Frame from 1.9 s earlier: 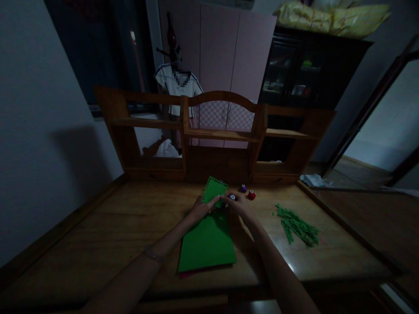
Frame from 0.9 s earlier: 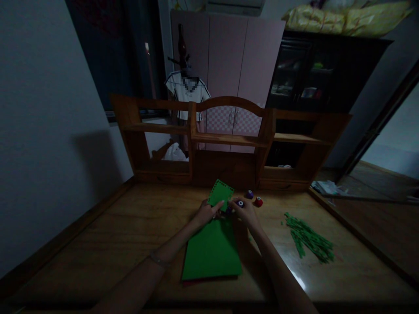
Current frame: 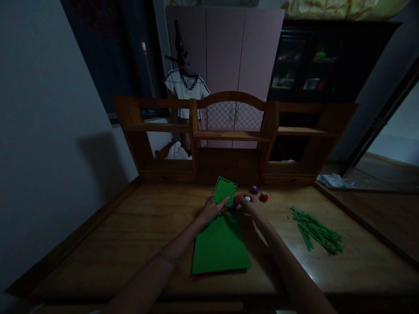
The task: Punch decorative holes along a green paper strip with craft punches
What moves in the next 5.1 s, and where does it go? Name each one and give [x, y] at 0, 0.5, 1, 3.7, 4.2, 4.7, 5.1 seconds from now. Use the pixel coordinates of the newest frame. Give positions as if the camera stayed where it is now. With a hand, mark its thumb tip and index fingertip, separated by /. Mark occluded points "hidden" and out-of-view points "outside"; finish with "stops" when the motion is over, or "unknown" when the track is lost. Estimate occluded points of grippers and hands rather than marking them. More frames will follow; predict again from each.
purple craft punch: [247, 200] [244, 200] [244, 200] [245, 193] [243, 193] [240, 194] [244, 194]
right hand: [238, 196]/[237, 199] [236, 198]/[235, 199] [237, 199]/[235, 199] [239, 194]/[242, 193] [237, 197]/[239, 192] [236, 197]/[237, 191] [239, 194]/[240, 197]

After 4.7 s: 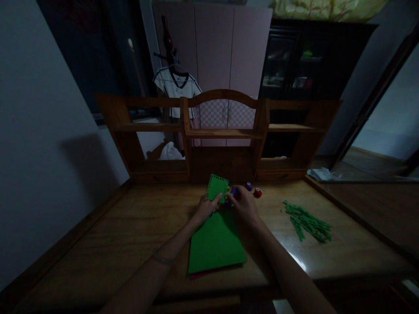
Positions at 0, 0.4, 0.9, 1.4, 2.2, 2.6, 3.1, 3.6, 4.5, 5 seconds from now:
left hand: [223, 196]/[223, 201] [220, 193]/[221, 202] [220, 194]/[221, 200] [220, 193]/[221, 198] [220, 194]/[219, 204] [220, 193]/[215, 205] [220, 193]/[219, 202] [220, 194]/[219, 203] [221, 195]/[217, 207] [220, 195]/[220, 204]
right hand: [231, 194]/[232, 188] [233, 191]/[234, 194] [232, 191]/[235, 195] [235, 190]/[238, 192] [234, 191]/[238, 193] [234, 191]/[238, 194] [243, 192]/[249, 190] [244, 193]/[246, 191] [242, 193]/[243, 194] [242, 194]/[243, 193]

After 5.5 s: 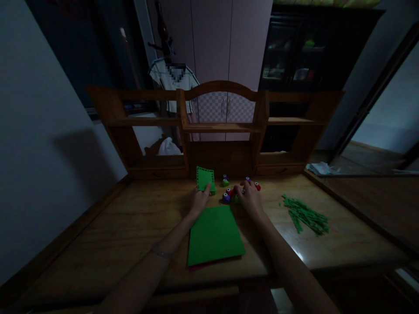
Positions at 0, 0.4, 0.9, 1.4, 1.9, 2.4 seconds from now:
green paper strip with punched holes: [208, 181] [203, 180] [205, 179] [206, 180] [206, 180] [198, 180]

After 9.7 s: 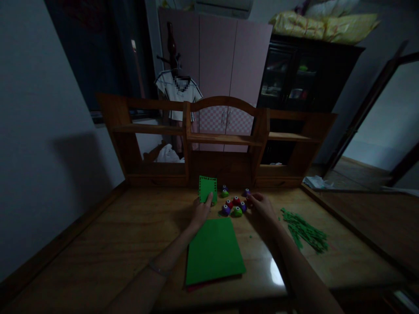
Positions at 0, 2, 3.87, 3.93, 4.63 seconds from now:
green paper strip with punched holes: [208, 189] [203, 188] [215, 193] stops
purple craft punch: [226, 210] [226, 209] [227, 197] stops
left hand: [212, 194]/[213, 204] [208, 192]/[209, 205] [220, 198]/[221, 207] stops
right hand: [250, 195]/[248, 198] [226, 213]/[227, 208] [230, 203]/[229, 196] stops

